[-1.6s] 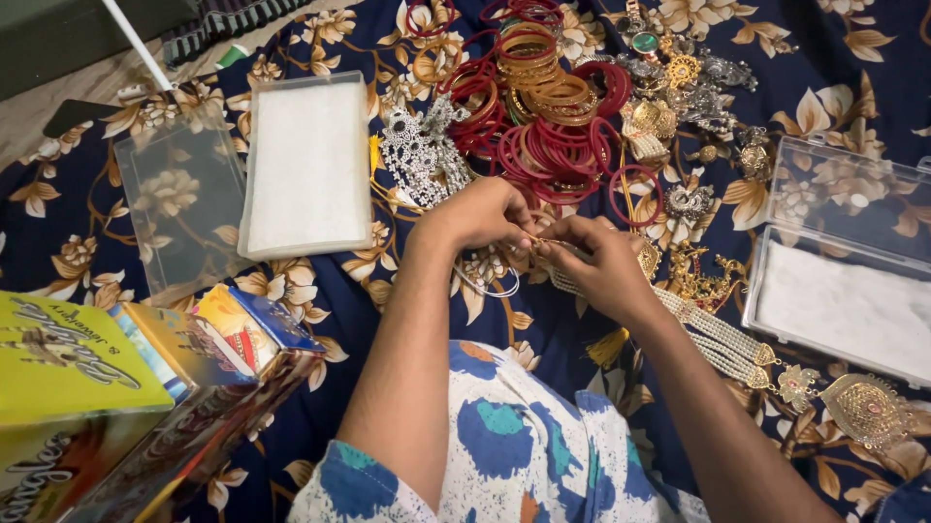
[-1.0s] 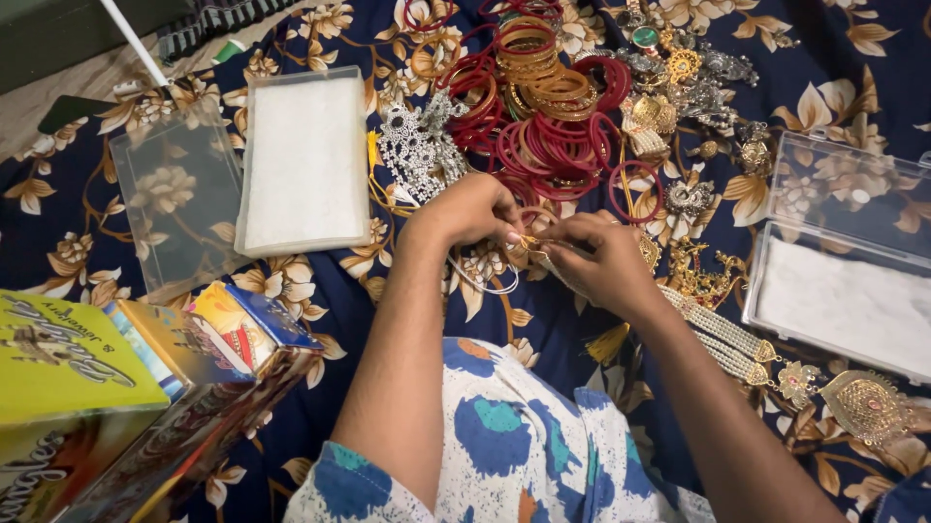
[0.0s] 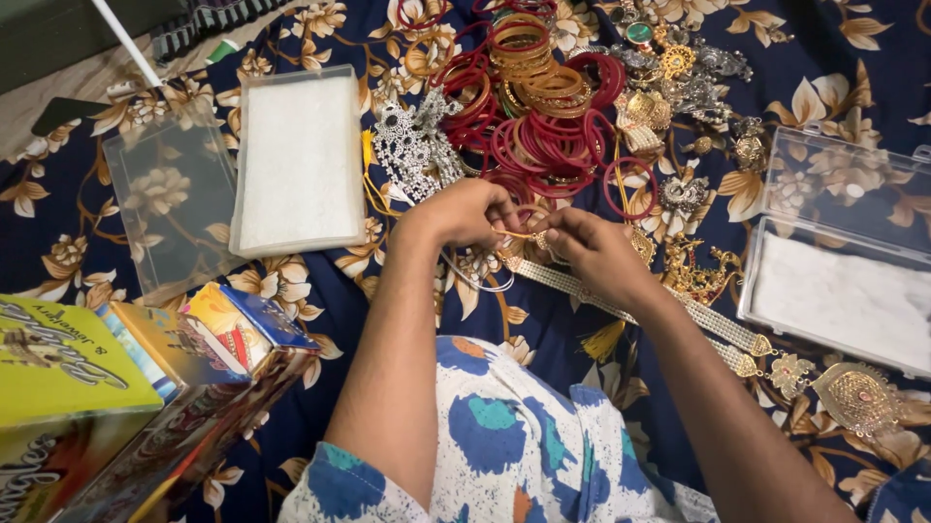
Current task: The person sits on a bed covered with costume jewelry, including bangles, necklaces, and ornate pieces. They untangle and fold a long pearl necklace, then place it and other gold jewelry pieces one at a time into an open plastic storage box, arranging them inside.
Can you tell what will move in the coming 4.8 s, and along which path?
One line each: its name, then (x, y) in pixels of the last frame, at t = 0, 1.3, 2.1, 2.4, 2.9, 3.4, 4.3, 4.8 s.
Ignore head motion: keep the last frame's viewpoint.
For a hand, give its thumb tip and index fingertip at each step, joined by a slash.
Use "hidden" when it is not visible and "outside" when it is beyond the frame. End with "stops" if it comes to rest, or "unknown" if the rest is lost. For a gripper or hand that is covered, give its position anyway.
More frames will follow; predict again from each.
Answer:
left hand: (495, 250)/(510, 230) (504, 234)/(522, 191) (485, 219)/(479, 198) (484, 220)/(479, 198) (482, 212)/(472, 196) (515, 220)/(510, 208) (519, 244)/(513, 234) (521, 246)/(521, 225)
right hand: (549, 233)/(542, 236) (514, 246)/(514, 218) (490, 223)/(494, 216) (498, 230)/(503, 223) (507, 241)/(510, 235) (524, 233)/(520, 221) (580, 272)/(583, 259) (539, 258)/(540, 245)

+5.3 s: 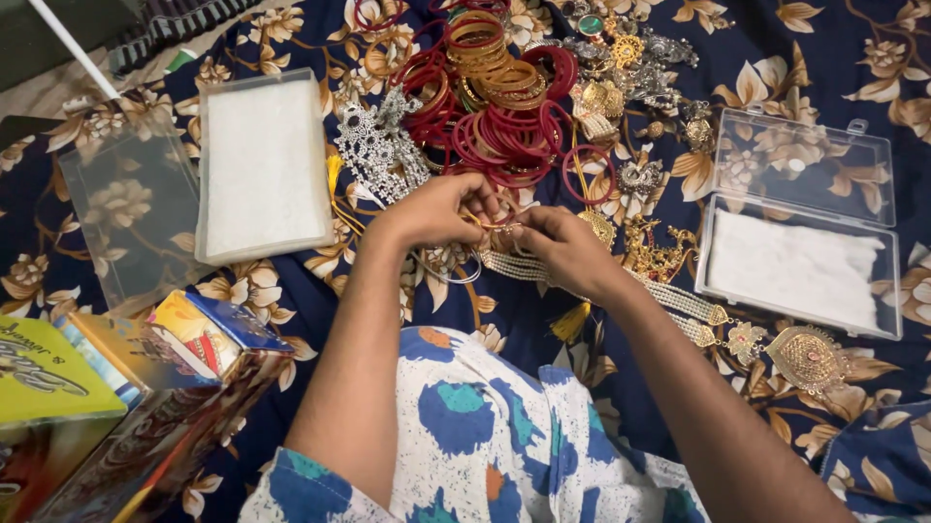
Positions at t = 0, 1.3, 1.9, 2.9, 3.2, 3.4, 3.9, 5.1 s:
long pearl necklace with gold pendant: (662, 299) (672, 301) (671, 304) (677, 302) (680, 300) (681, 299) (630, 294) (707, 307)
left hand: (481, 240)/(491, 212) (488, 213)/(488, 197) (490, 214)/(475, 198) (485, 222)/(483, 195) (485, 214)/(483, 191) (483, 207)/(478, 184) (491, 197)/(483, 171) (609, 153)/(578, 94)
right hand: (512, 231)/(509, 236) (517, 223)/(510, 226) (521, 228)/(516, 229) (529, 226)/(517, 242) (517, 227)/(506, 231) (525, 226)/(513, 217) (642, 244)/(623, 222) (726, 368)/(713, 373)

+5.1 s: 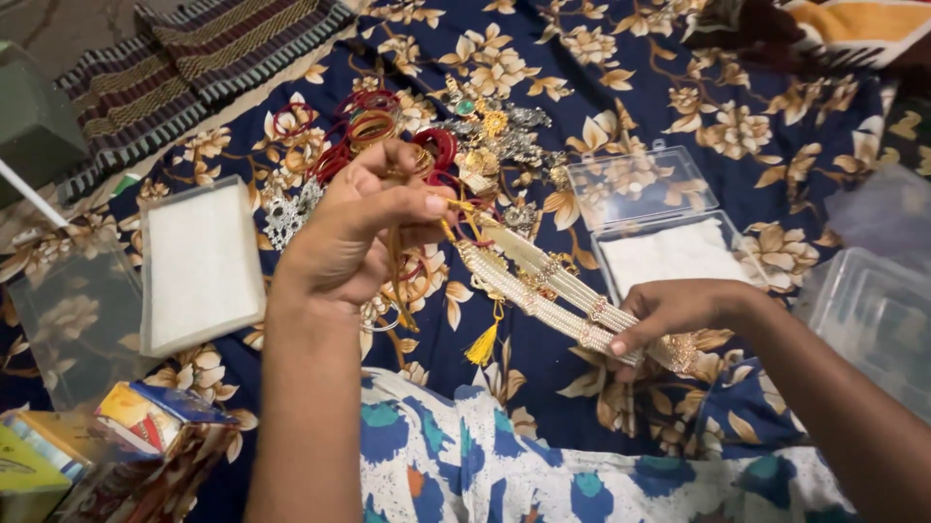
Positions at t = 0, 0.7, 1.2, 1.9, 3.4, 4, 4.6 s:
long pearl necklace with gold pendant: (567, 305) (633, 240) (615, 235) (563, 270) (518, 292) (511, 281) (519, 282)
clear hinged plastic box with white padding: (658, 228) (658, 228) (658, 228) (658, 228) (621, 264) stops
left hand: (434, 200)/(411, 163) (440, 191)/(413, 176) (455, 204)/(429, 186) (431, 218)/(410, 203) (436, 201)/(412, 183) (393, 195)/(371, 184) (382, 192)/(370, 180)
right hand: (616, 357)/(617, 367) (725, 252)/(769, 266) (683, 244)/(730, 250) (635, 263)/(628, 256) (619, 347)/(597, 294) (611, 344)/(599, 299) (631, 332)/(622, 288)

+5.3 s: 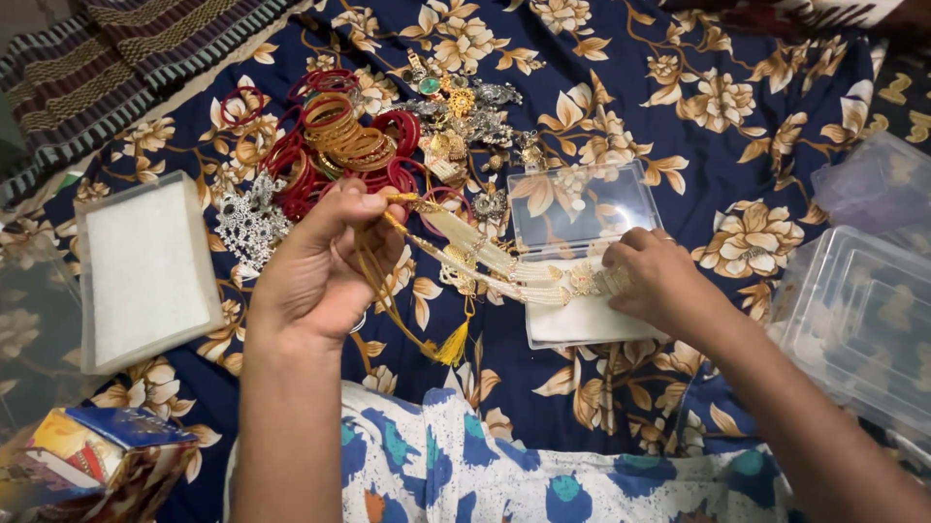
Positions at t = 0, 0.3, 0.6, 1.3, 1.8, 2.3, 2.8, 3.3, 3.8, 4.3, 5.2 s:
long pearl necklace with gold pendant: (502, 276) (501, 280) (501, 281) (518, 284) (520, 267) (570, 246) (548, 274) (589, 285) (620, 287) (626, 299) (618, 303)
left hand: (371, 204)/(353, 192) (378, 205)/(360, 193) (383, 205)/(364, 198) (445, 197)/(419, 205) (470, 189)/(444, 210) (563, 253)/(526, 273) (471, 189)/(506, 194) (602, 227)/(614, 300) (603, 247)/(595, 300) (604, 291)/(591, 300) (558, 337)/(567, 293)
right hand: (615, 305)/(608, 266) (664, 261)/(663, 241) (644, 307)/(634, 256) (547, 288)/(553, 284) (574, 261)/(536, 318) (599, 232)/(541, 259) (612, 253)/(567, 273) (655, 258)/(632, 308) (726, 282)/(734, 304) (700, 284)/(707, 284) (684, 297)/(686, 284)

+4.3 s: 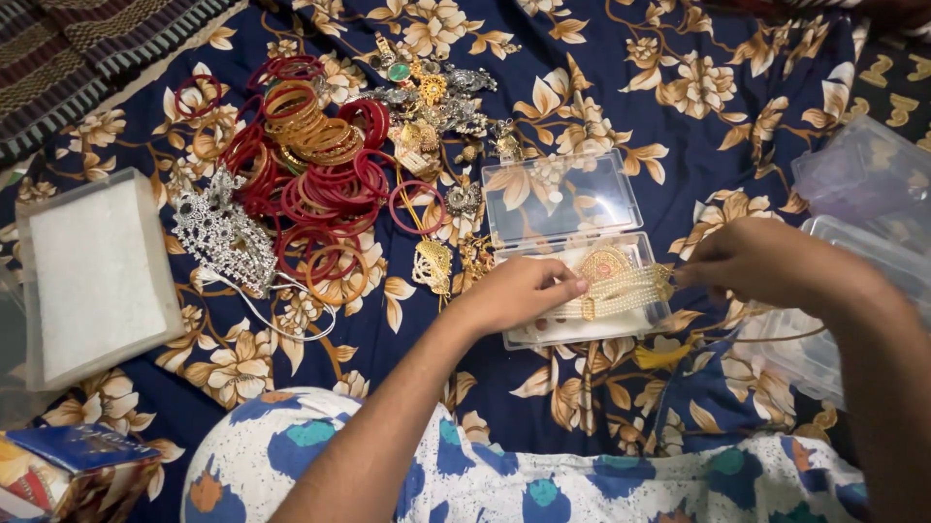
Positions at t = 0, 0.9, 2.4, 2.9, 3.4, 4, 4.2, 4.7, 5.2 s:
long pearl necklace with gold pendant: (604, 295) (599, 299) (613, 317) (583, 300) (583, 307) (595, 307) (606, 297) (617, 293) (621, 292)
left hand: (581, 288)/(569, 296) (535, 335)/(544, 289) (586, 312)/(577, 287) (507, 247)/(503, 243) (546, 265)/(548, 253) (578, 276)/(594, 253) (589, 291)/(594, 261) (599, 321)/(602, 274) (603, 329)/(609, 272)
right hand: (679, 278)/(686, 277) (662, 293)/(664, 278) (599, 302)/(587, 288) (604, 297)/(597, 282) (561, 268)/(551, 248) (587, 270)/(592, 250) (626, 256)/(636, 240) (646, 249)/(644, 251) (645, 261)/(645, 249)

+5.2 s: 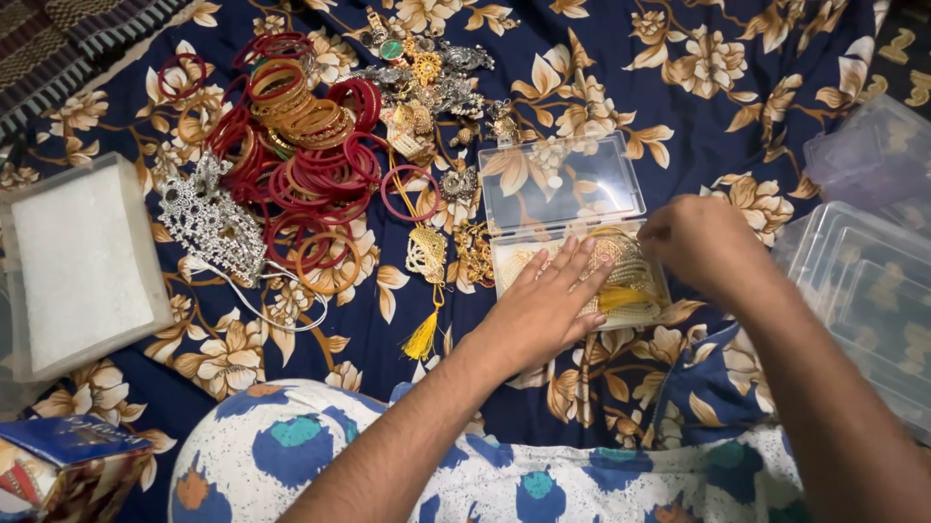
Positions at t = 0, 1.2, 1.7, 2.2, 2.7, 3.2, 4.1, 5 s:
long pearl necklace with gold pendant: (618, 283) (561, 280) stops
gold fan-shaped ornament with pearl strands: (426, 253) (426, 253) (434, 250) (439, 186) (525, 227) (523, 227) (518, 233) (545, 243)
left hand: (601, 319)/(608, 260) (420, 188)/(411, 161) (439, 268)/(446, 257) (433, 159)/(429, 156) (524, 195)/(528, 190) (521, 189)/(532, 191) (467, 165)/(496, 164) (485, 197)/(494, 196)
right hand: (646, 248)/(647, 235) (646, 293)/(636, 217) (602, 249)/(622, 217) (582, 243)/(591, 218) (547, 275)/(534, 213) (551, 277)/(531, 208) (574, 200)/(522, 229) (564, 257)/(558, 257)

